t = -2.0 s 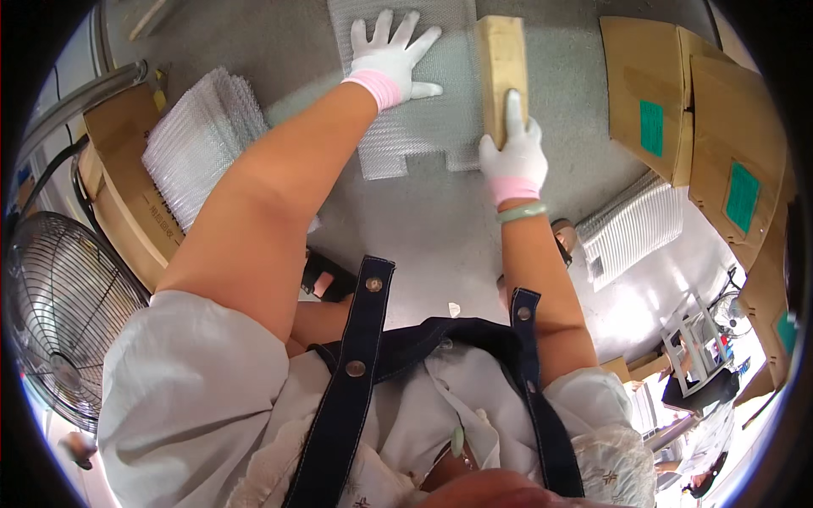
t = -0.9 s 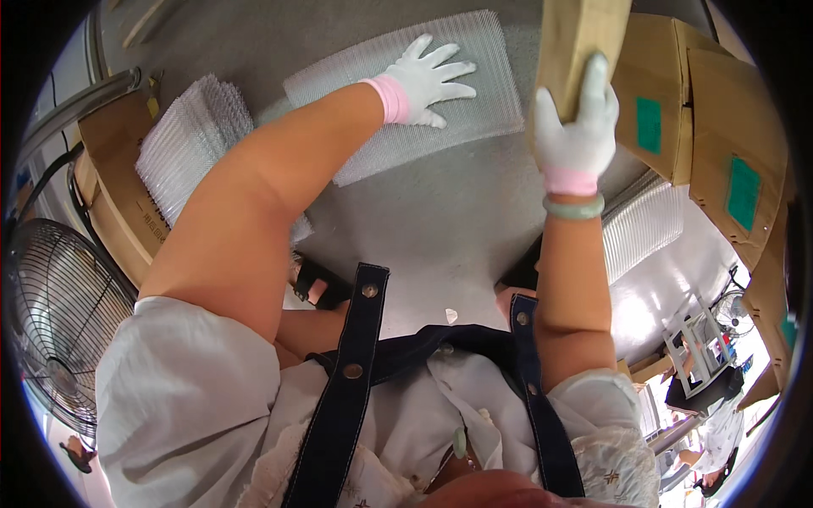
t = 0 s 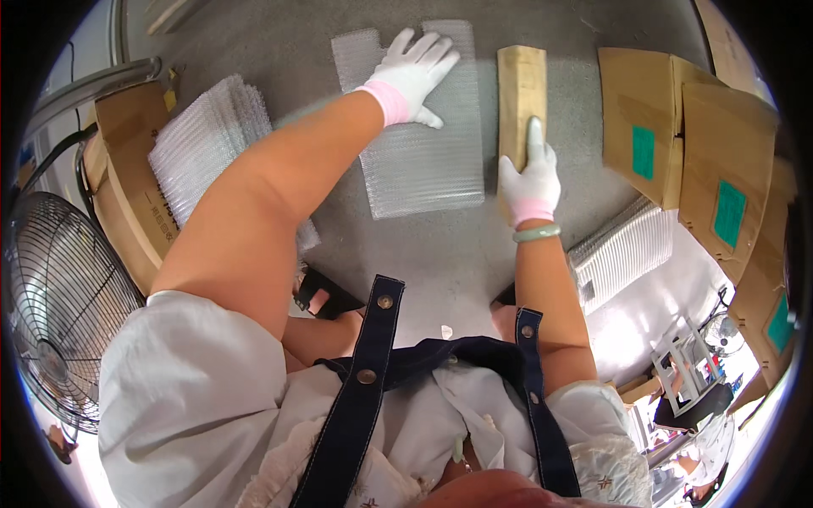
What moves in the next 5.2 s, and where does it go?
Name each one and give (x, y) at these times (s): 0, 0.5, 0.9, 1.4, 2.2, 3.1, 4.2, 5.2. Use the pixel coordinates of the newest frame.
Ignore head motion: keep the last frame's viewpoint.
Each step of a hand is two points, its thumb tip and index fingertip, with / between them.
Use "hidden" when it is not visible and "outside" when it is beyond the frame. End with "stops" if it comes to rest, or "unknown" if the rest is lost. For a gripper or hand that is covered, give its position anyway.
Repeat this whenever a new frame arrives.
wooden block: (522, 108) (488, 51) (512, 57) (533, 113) (569, 165) (548, 97) stops
notched metal mesh sheet: (417, 124) (415, 123) (414, 122) (419, 119) (440, 139) (417, 146) (658, 354) (582, 240)
right hand: (505, 158)/(535, 119) (482, 113)/(497, 66) (501, 119)/(523, 72) (493, 173)/(514, 137) (544, 186)/(590, 166) (501, 143)/(526, 99) (656, 354)/(662, 347) (605, 260)/(603, 257)

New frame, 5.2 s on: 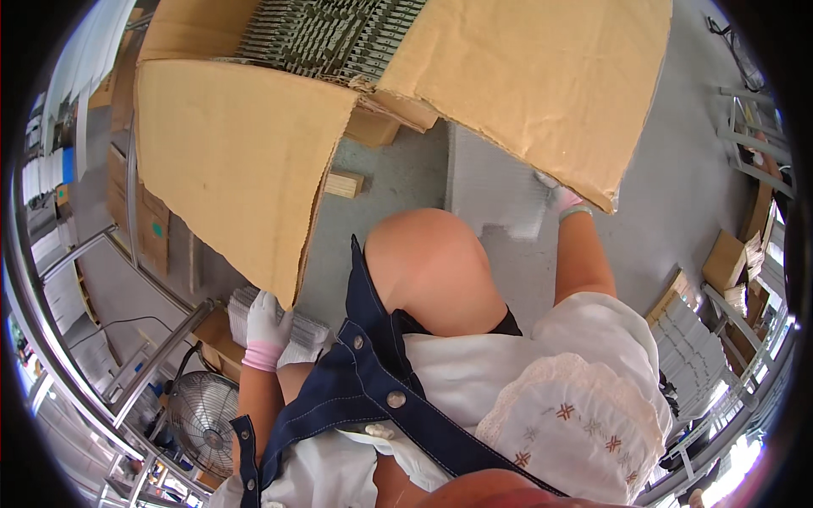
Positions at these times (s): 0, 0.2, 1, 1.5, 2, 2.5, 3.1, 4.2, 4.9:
notched metal mesh sheet: (498, 171) (494, 174) (420, 182) stops
notched metal mesh sheet: (282, 328) (282, 328) (282, 328) (282, 328) (278, 320) (275, 319) (270, 325) (277, 316) (238, 305)
left hand: (287, 312)/(276, 284) (293, 313)/(282, 285) (277, 321)/(264, 333) (289, 318)/(265, 322) (274, 344)/(259, 334) (272, 349)/(258, 340) (260, 353)/(260, 346) (307, 348)/(297, 341) (291, 333)/(272, 326)
right hand: (528, 162)/(536, 159) (528, 161)/(539, 159) (513, 180)/(514, 172) (262, 354)/(261, 344) (299, 342)/(299, 328) (301, 335)/(285, 319) (256, 353)/(269, 348) (258, 329)/(265, 325) (211, 310)/(216, 302)

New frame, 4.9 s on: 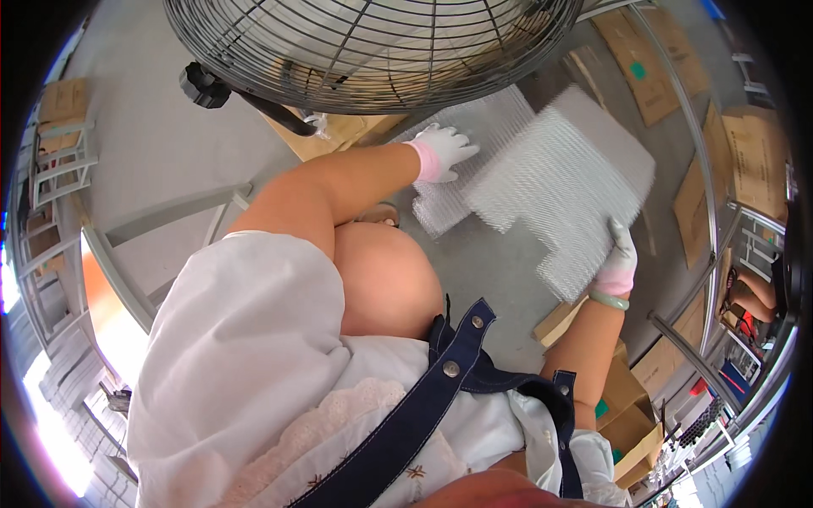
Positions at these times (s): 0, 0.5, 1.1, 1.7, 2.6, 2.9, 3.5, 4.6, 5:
wooden block: (559, 323) (559, 323) (571, 299) (577, 275) (581, 279) (586, 273) (605, 303) (564, 306) (562, 323)
notched metal mesh sheet: (563, 190) (588, 238) (535, 233) (540, 239) stops
left hand: (453, 175)/(475, 148) (585, 213)/(578, 192) (528, 220)/(527, 184) (552, 227)/(540, 193) (545, 246)/(576, 234) stops
right hand: (613, 220)/(602, 205) (596, 278)/(596, 263) (540, 315)/(553, 324) (543, 285)/(556, 293) (544, 289)/(573, 288) (552, 283)/(576, 279) (564, 301)/(593, 310) (519, 304)/(545, 306) (538, 321)/(551, 334)

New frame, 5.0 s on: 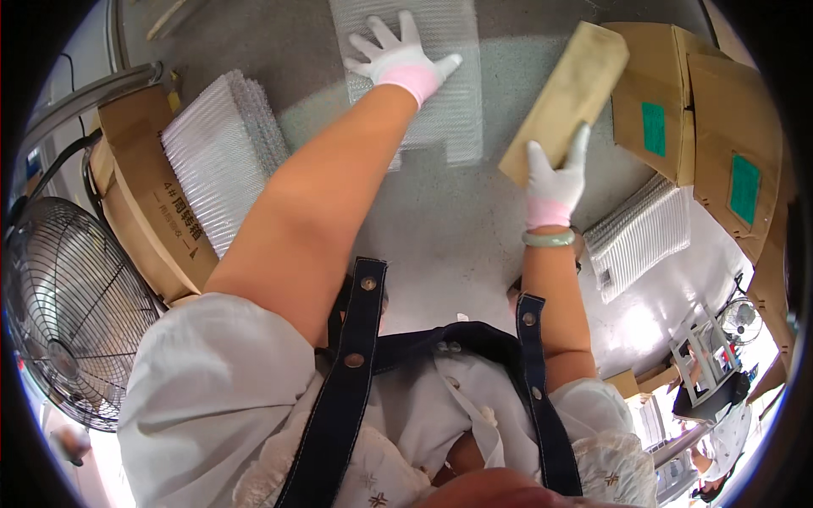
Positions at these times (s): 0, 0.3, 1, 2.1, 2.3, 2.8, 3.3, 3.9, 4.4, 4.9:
wooden block: (565, 105) (561, 96) (551, 97) (544, 35) (475, 41) (543, 65) (500, 124) (588, 139) (516, 70) (503, 72)
notched metal mesh sheet: (413, 74) (433, 109) (430, 107) (419, 116) (418, 121) (419, 121) (414, 126) (417, 117) (441, 156) (442, 160)
left hand: (451, 59)/(399, 13) (454, 142)/(491, 107) (453, 139)/(490, 106) (431, 99)/(439, 38) (431, 100)/(438, 40) (430, 98)/(439, 38) (430, 101)/(435, 36) (452, 129)/(426, 75) (447, 193)/(472, 148) (414, 163)/(385, 129)
right hand: (534, 144)/(580, 127) (542, 159)/(573, 124) (533, 154)/(557, 122) (508, 98)/(559, 56) (485, 114)/(504, 63) (509, 150)/(554, 113) (497, 185)/(515, 149) (547, 185)/(598, 168) (539, 134)/(542, 91) (533, 134)/(530, 96)

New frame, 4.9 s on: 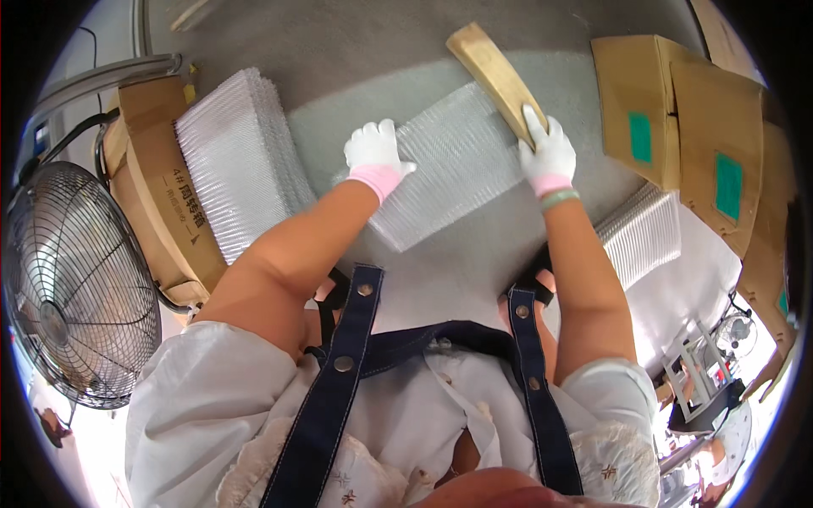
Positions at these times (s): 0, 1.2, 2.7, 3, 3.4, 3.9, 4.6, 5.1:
wooden block: (498, 84) (540, 86) stops
notched metal mesh sheet: (438, 165) (653, 357) (661, 228) stops
notched metal mesh sheet: (235, 159) (235, 159) (235, 159) (235, 159) (235, 159) (236, 179) (219, 186) (223, 180)
left hand: (411, 168)/(386, 134) (503, 267)/(573, 227) (281, 205)/(251, 210) (303, 195)/(247, 189) (285, 202)/(241, 185) (298, 201)/(246, 186) (258, 232)/(262, 183) (288, 213)/(263, 191)
right hand: (525, 143)/(523, 107) (661, 376)/(669, 361) (665, 317)/(665, 305) (566, 280)/(563, 249) (447, 257)/(448, 236) (455, 255)/(455, 229) (460, 257)/(458, 229) (463, 259)/(462, 232)

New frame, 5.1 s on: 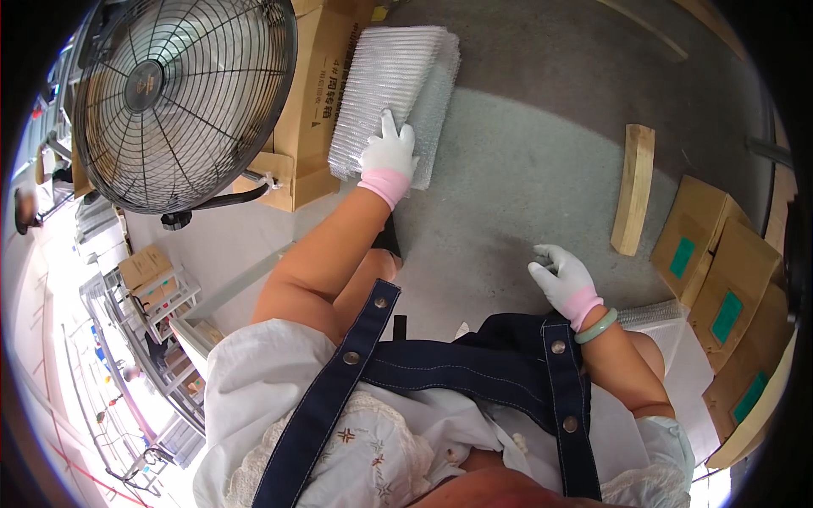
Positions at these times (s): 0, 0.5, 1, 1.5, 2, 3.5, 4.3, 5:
notched metal mesh sheet: (385, 99) (378, 94) (361, 87) (341, 96) (378, 102) (375, 115) (609, 126) (678, 130)
left hand: (413, 159)/(404, 130) (376, 157)/(392, 116) (362, 151)/(368, 115) (350, 148)/(352, 109) (406, 160)/(403, 127) (421, 134)/(416, 114) (467, 71)/(469, 62) (588, 93)/(590, 82)
right hand: (533, 267)/(537, 251) (537, 263)/(540, 245) (399, 155)/(382, 129) (416, 147)/(416, 136) (430, 173)/(412, 163) (406, 84)/(400, 83) (672, 182)/(658, 154) (710, 227)/(734, 205)

